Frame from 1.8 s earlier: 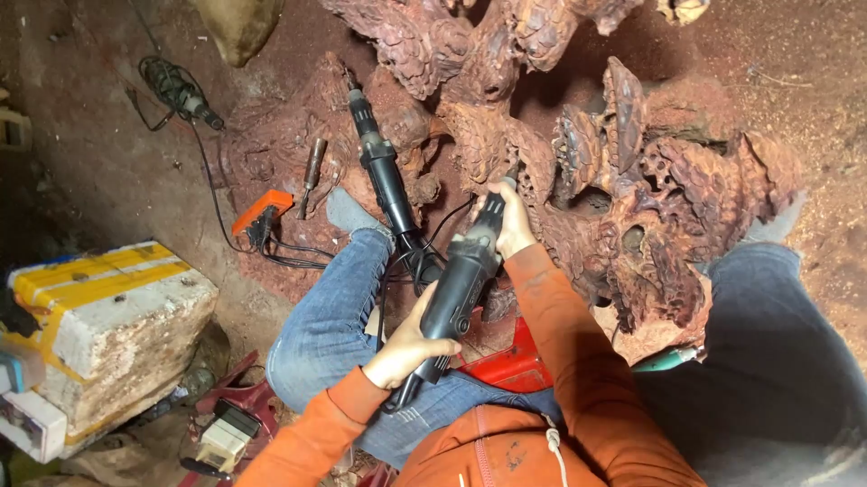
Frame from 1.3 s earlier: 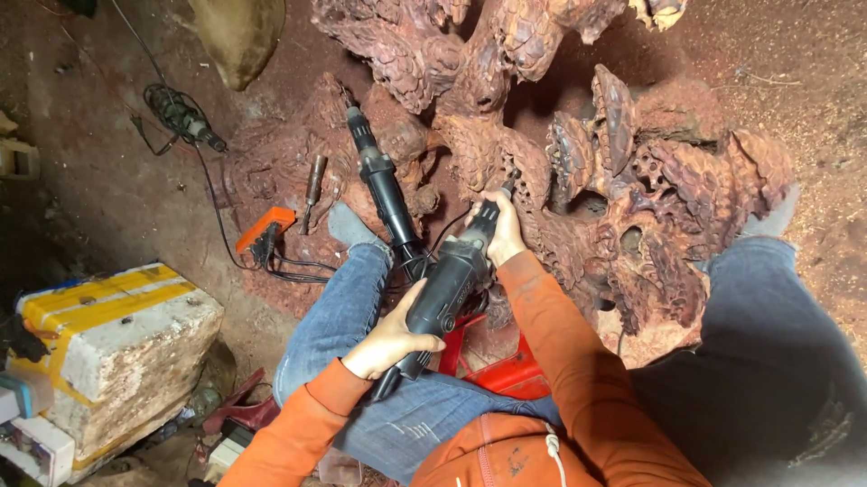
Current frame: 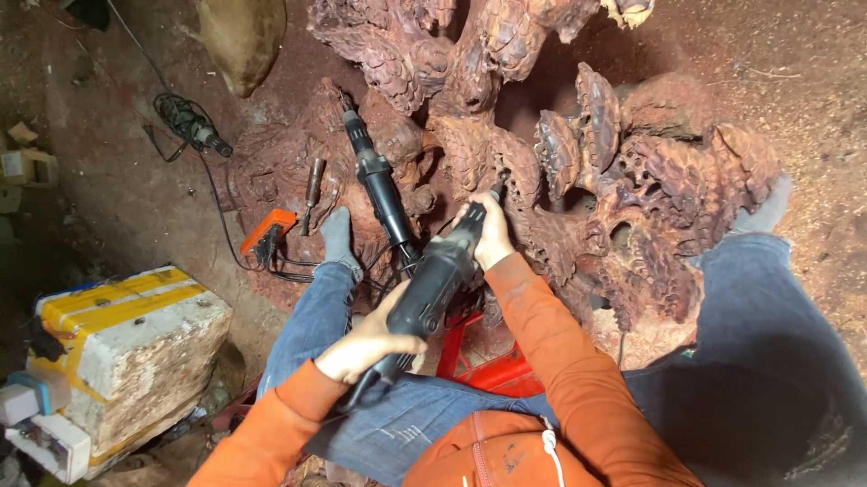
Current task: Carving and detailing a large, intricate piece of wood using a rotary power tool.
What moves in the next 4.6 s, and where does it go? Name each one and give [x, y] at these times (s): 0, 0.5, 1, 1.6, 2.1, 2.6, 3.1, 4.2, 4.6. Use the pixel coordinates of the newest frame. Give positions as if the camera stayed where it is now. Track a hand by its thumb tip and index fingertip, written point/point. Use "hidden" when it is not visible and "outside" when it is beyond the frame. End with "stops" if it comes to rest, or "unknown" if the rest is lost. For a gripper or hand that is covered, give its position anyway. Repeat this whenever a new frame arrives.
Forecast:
black rotary die grinder: [433, 285] [454, 290] [455, 292] [453, 290] [455, 293] [475, 280] [555, 270] [590, 257] [578, 264]
left hand: [438, 350]/[422, 281] [446, 357]/[436, 292] [447, 360]/[437, 292] [442, 358]/[435, 291] [450, 363]/[436, 291] [477, 342]/[468, 281] [578, 307]/[540, 275] [641, 292]/[576, 275] [618, 314]/[569, 273]
right hand: [471, 196]/[473, 201] [478, 196]/[478, 197] [478, 198]/[477, 196] [482, 197]/[479, 197] [479, 200]/[477, 201] [493, 193]/[493, 196] [518, 198]/[511, 201] [525, 197]/[525, 199] [530, 194]/[528, 197]

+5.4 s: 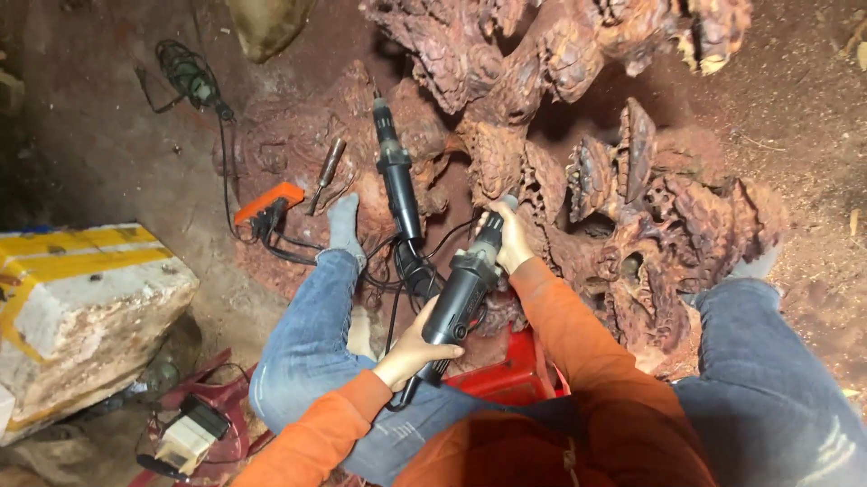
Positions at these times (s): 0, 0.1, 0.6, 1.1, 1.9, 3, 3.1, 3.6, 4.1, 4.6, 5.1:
black rotary die grinder: [463, 291] [463, 290] [462, 292] [465, 295] [474, 297] [517, 311] [517, 312] [524, 312] stops
left hand: [479, 354]/[454, 293] [473, 351]/[452, 293] [469, 353]/[449, 292] [473, 358]/[455, 295] [490, 352]/[470, 292] [523, 372]/[497, 316] [526, 374]/[501, 316] [535, 371]/[508, 319] stops
right hand: [488, 202]/[491, 211] [492, 204]/[494, 211] [497, 204]/[497, 209] [496, 206]/[498, 208] [503, 204]/[505, 202] [529, 218]/[530, 222] [528, 218]/[529, 222] [528, 216]/[532, 219] [528, 213]/[533, 218] [529, 214]/[532, 219] [534, 219]/[536, 222]

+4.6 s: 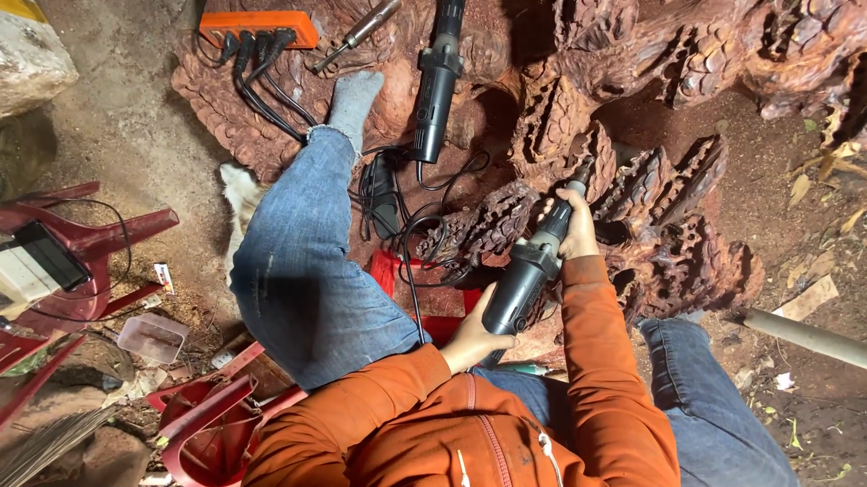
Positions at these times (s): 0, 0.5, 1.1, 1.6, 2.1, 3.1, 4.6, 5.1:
left hand: [530, 341]/[508, 280] [532, 343]/[511, 283] [526, 343]/[506, 285] [525, 343]/[507, 284] [522, 342]/[506, 282] [522, 333]/[504, 280] [517, 328]/[501, 275] [520, 323]/[504, 272]

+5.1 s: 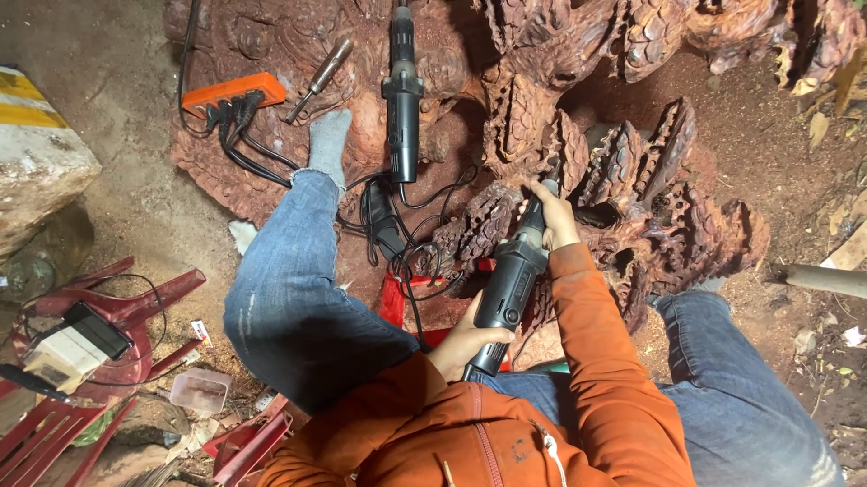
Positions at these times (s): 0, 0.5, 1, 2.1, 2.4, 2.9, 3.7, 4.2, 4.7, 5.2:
black rotary die grinder: [512, 277] [483, 276] [475, 273] [452, 262] [457, 259] [454, 266] [459, 276] stops
left hand: [515, 334]/[496, 285] [500, 348]/[482, 284] [493, 342]/[464, 281] [442, 325]/[429, 259] [445, 325]/[430, 260] [458, 330]/[441, 264] [463, 337]/[439, 272] [463, 344]/[438, 283] [459, 344]/[434, 282] [472, 341]/[443, 276]
right hand: [536, 184]/[537, 196] [509, 179]/[509, 186] [502, 176]/[504, 184] [508, 179]/[500, 190] [508, 179]/[501, 190] [512, 182]/[505, 192] [508, 182]/[504, 192] [504, 189]/[499, 198] stops

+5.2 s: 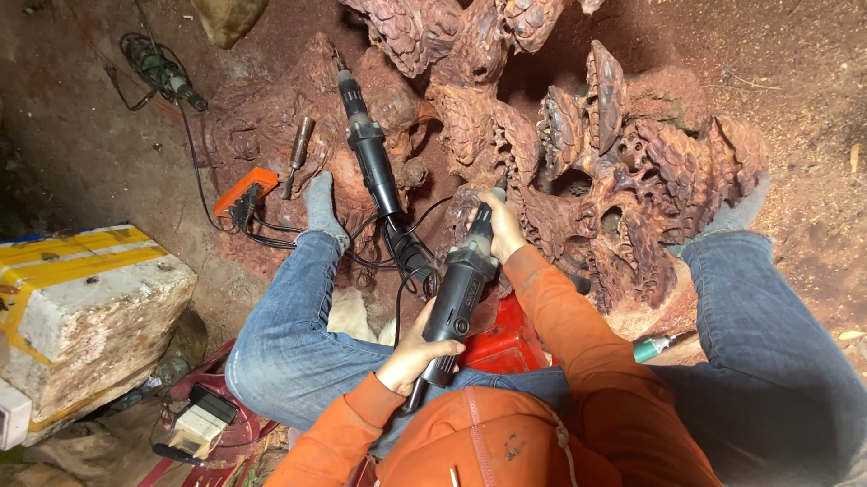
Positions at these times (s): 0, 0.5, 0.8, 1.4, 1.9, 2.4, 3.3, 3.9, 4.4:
black rotary die grinder: [459, 288] [461, 288] [464, 287] [470, 289] [469, 291] [473, 297] [478, 290] [473, 288] [470, 286]
left hand: [468, 347]/[439, 292] [466, 348]/[442, 295] [467, 347]/[444, 294] [486, 351]/[460, 292] [482, 353]/[458, 294] [485, 360]/[460, 300] [494, 349]/[463, 294] [481, 346]/[458, 290] [481, 348]/[453, 290]
right hand: [479, 191]/[483, 200] [483, 191]/[488, 197] [486, 189]/[488, 197] [488, 192]/[490, 198] [489, 198]/[494, 205] [493, 203]/[499, 207] [490, 196]/[494, 200] [487, 193]/[493, 199] [483, 190]/[490, 194]

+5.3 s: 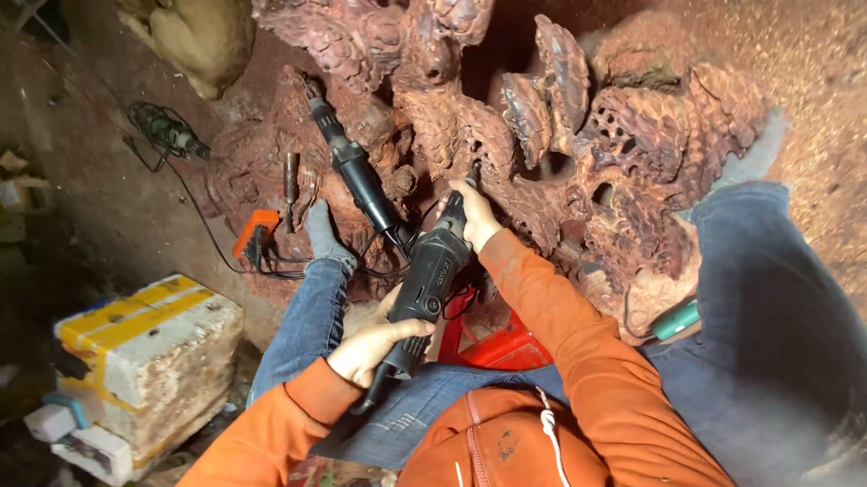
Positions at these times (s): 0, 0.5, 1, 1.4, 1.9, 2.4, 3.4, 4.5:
black rotary die grinder: [429, 275] [437, 278] [417, 278] [392, 271] [408, 276] [433, 284] [533, 259] [550, 260]
left hand: [434, 326]/[413, 283] [440, 347]/[421, 286] [412, 355]/[399, 278] [401, 342]/[385, 270] [401, 349]/[393, 270] [444, 341]/[418, 282] [540, 324]/[510, 282] [549, 318]/[518, 286]
right hand: [450, 181]/[450, 193] [453, 181]/[448, 188] [448, 180]/[447, 182] [431, 181]/[435, 187] [445, 180]/[450, 183] [448, 185]/[459, 188] [499, 182]/[505, 181] [509, 192]/[516, 199]

